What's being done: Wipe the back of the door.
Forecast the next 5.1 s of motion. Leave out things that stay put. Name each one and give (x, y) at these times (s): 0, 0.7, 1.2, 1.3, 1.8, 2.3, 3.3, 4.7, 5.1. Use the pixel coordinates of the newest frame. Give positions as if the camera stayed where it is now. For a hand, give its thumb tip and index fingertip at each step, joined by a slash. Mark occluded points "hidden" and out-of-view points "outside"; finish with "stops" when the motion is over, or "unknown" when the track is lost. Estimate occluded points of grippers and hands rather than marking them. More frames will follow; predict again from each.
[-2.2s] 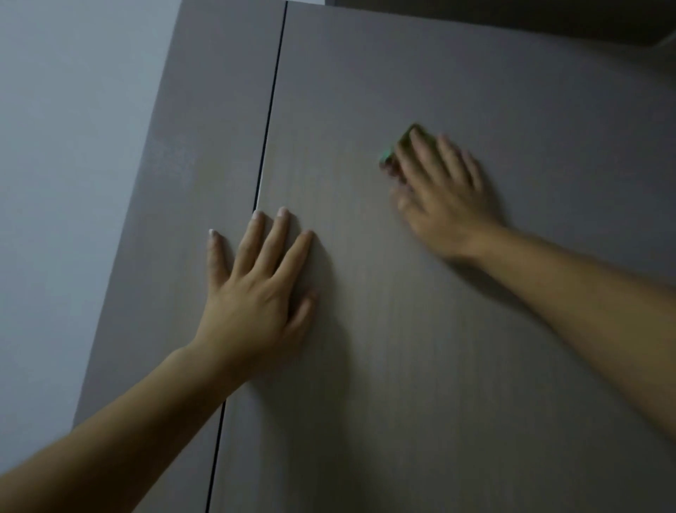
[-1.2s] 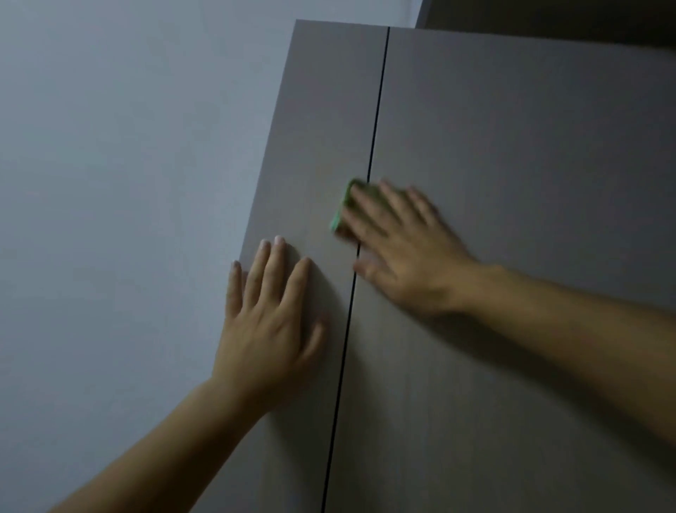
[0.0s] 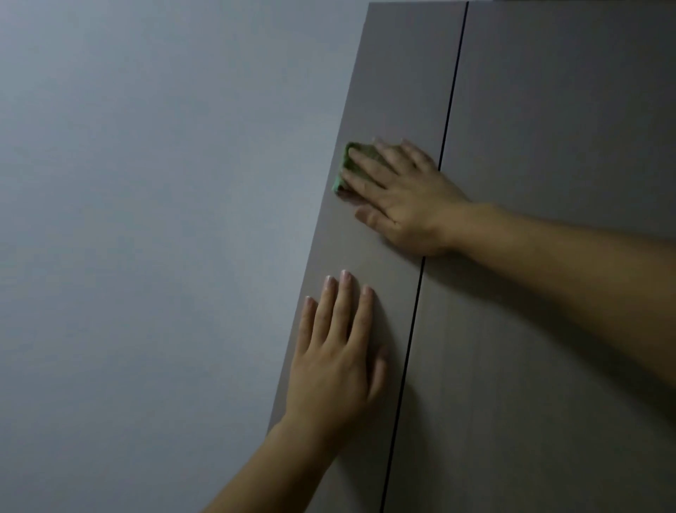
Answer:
folded green cleaning cloth: (364, 169) (456, 192) (464, 229) (434, 293) (357, 315) (440, 303) (635, 288) outside outside
left hand: (384, 348)/(365, 283) (394, 366)/(380, 303) (392, 392)/(377, 325) (388, 401)/(371, 335) (355, 431)/(340, 361) (372, 420)/(342, 356) (498, 437)/(480, 364) (660, 483)/(629, 403) outside
right hand: (359, 201)/(346, 159) (453, 235)/(440, 187) (450, 279)/(449, 224) (429, 351)/(415, 290) (364, 369)/(333, 324) (446, 351)/(425, 297) (606, 347)/(609, 279) outside outside

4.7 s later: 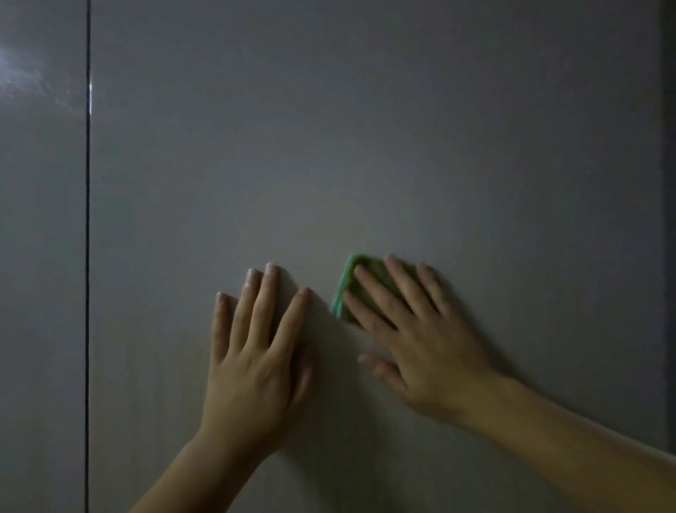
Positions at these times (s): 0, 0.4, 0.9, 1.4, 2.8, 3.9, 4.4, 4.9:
folded green cleaning cloth: (375, 289) (433, 290) (510, 272) (592, 149) (523, 410) (431, 346) (352, 408) (297, 404)
left hand: (306, 349)/(298, 292) (377, 369)/(374, 302) (436, 374)/(424, 310) (514, 396)/(497, 331) (453, 465)/(430, 389) (328, 459)/(294, 392) (243, 461)/(211, 398) (187, 465)/(164, 400)
right hand: (361, 346)/(350, 283) (415, 343)/(410, 281) (498, 320)/(494, 262) (573, 206)/(577, 145) (513, 468)/(509, 403) (402, 409)/(418, 339) (339, 473)/(330, 403) (292, 462)/(270, 398)

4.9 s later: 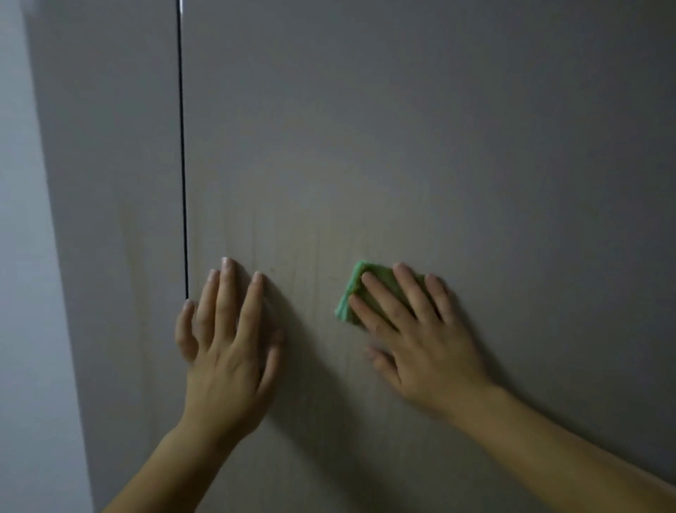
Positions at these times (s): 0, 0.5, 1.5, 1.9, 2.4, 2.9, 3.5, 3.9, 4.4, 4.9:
folded green cleaning cloth: (379, 295) (323, 206) (124, 158) (98, 196) (119, 286) (229, 340) (304, 257) (382, 261) (442, 292) (453, 368)
left hand: (279, 332)/(254, 275) (222, 328)/(196, 269) (147, 358)/(106, 301) (154, 388)/(103, 338) (165, 400)/(101, 359) (175, 390)/(120, 348) (215, 380)/(180, 328) (223, 387)/(196, 327) (295, 390)/(281, 327) (372, 397)/(367, 332)
right hand: (368, 343)/(356, 285) (316, 260)/(307, 196) (121, 221)/(99, 155) (100, 252)/(66, 196) (121, 331)/(83, 286) (236, 378)/(201, 339) (292, 309)/(289, 248) (362, 311)/(372, 251) (406, 337)/(433, 283) (434, 407)/(439, 357)

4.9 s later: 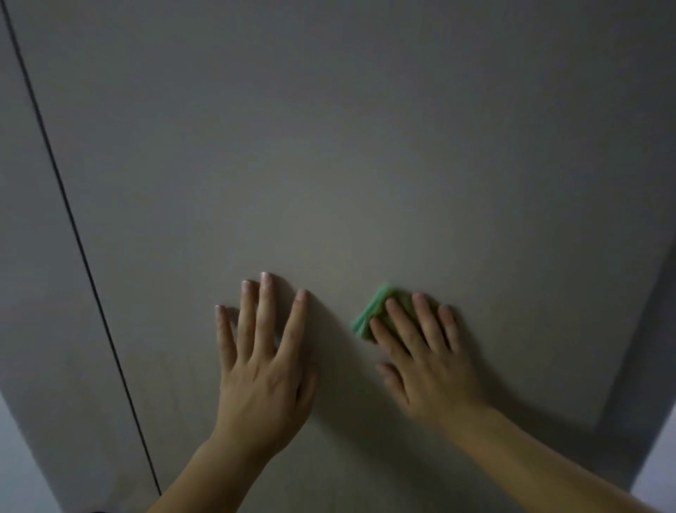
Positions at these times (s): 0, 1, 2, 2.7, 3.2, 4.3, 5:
folded green cleaning cloth: (391, 316) (573, 280) (521, 309) (497, 383) (549, 392) (421, 414) (362, 362)
left hand: (309, 355)/(296, 292) (443, 395)/(450, 335) (440, 453)/(439, 392) (439, 443)/(434, 390) (429, 483)/(419, 437) (378, 481)/(356, 431) (331, 490)/(306, 440)
right hand: (378, 356)/(373, 307) (541, 310)/(561, 266) (487, 353)/(511, 308) (485, 414)/(487, 376) (528, 422)/(543, 374) (411, 450)/(405, 398) (352, 390)/(347, 342)

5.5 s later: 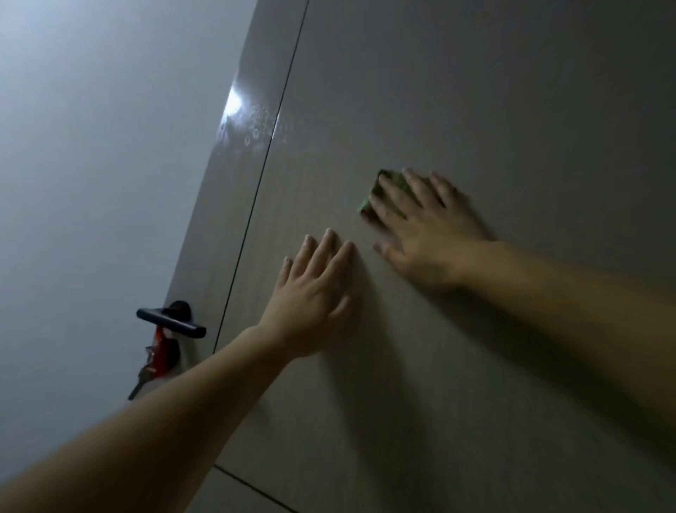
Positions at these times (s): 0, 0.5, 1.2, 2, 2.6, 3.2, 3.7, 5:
folded green cleaning cloth: (390, 198) (350, 187) (271, 172) (210, 178) (270, 166) (299, 238) (250, 217) (216, 283)
left hand: (357, 289)/(348, 239) (260, 282)/(258, 235) (241, 243)/(241, 205) (230, 255)/(228, 217) (235, 262)/(234, 225) (289, 295)/(272, 246) (264, 397)/(260, 339) (236, 414)/(233, 362)
right hand: (374, 232)/(373, 187) (325, 219)/(335, 174) (263, 197)/(272, 159) (208, 192)/(205, 171) (261, 190)/(274, 153) (293, 274)/(296, 238) (239, 243)/(248, 208) (220, 308)/(211, 284)

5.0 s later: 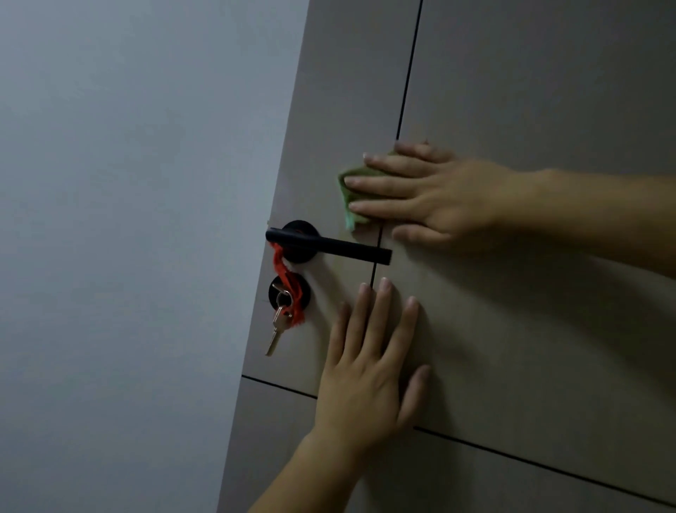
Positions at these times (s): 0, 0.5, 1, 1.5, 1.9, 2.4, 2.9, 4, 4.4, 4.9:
folded green cleaning cloth: (372, 194) (345, 234) (431, 289) (336, 316) (405, 289) (454, 176) (514, 235) outside outside outside
left hand: (420, 362)/(403, 299) (416, 373)/(395, 312) (389, 395)/(362, 332) (355, 413)/(302, 357) (354, 422)/(310, 361) (437, 365)/(401, 300) (491, 346)/(461, 273) (583, 347)/(572, 270) outside/(665, 285) outside
right hand: (391, 226)/(353, 197) (375, 274)/(329, 248) (432, 345)/(407, 287) (345, 366)/(315, 315) (405, 344)/(393, 285) (426, 231)/(429, 168) (514, 299)/(485, 242) outside outside outside

